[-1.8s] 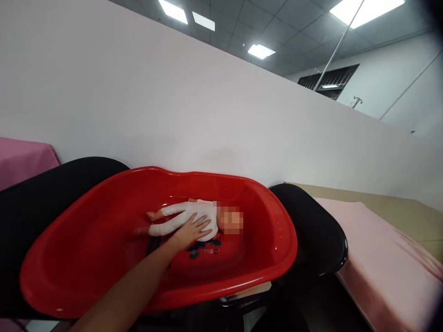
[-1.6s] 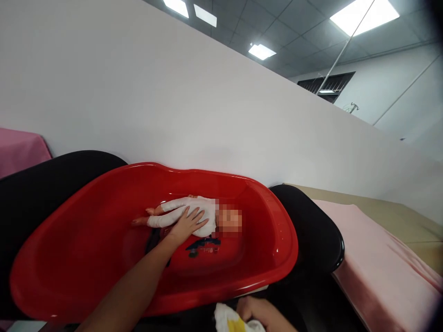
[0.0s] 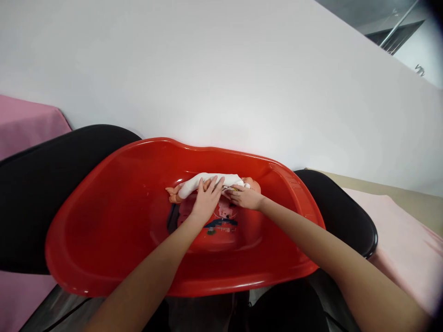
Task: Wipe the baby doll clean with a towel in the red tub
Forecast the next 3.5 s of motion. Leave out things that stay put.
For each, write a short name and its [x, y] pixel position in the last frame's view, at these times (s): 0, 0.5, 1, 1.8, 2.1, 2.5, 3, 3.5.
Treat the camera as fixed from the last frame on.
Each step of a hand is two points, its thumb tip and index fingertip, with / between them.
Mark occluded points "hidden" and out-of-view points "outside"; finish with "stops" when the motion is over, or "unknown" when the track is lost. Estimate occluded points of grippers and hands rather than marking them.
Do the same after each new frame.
small white towel with yellow print: [230, 191] [224, 197] [220, 197] [249, 201] [233, 206] [233, 203] [233, 198] [216, 195]
left hand: [215, 196]/[226, 188] [210, 194]/[223, 186] [211, 194]/[218, 187] [211, 195]/[222, 187] [211, 195]/[221, 187] [213, 193]/[222, 189] [211, 194]/[221, 187] [209, 193]/[217, 192]
right hand: [234, 199]/[228, 200] [218, 213]/[216, 214] [217, 204]/[211, 204] [251, 212]/[247, 213] [232, 223]/[228, 221] unknown

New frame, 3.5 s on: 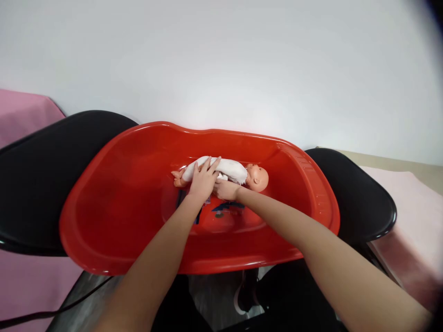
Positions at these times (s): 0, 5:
baby doll in white outfit: [221, 172] [231, 182]
left hand: [214, 177]/[222, 176] [207, 198]/[202, 192]
right hand: [220, 188]/[215, 190] [221, 168]/[219, 177]

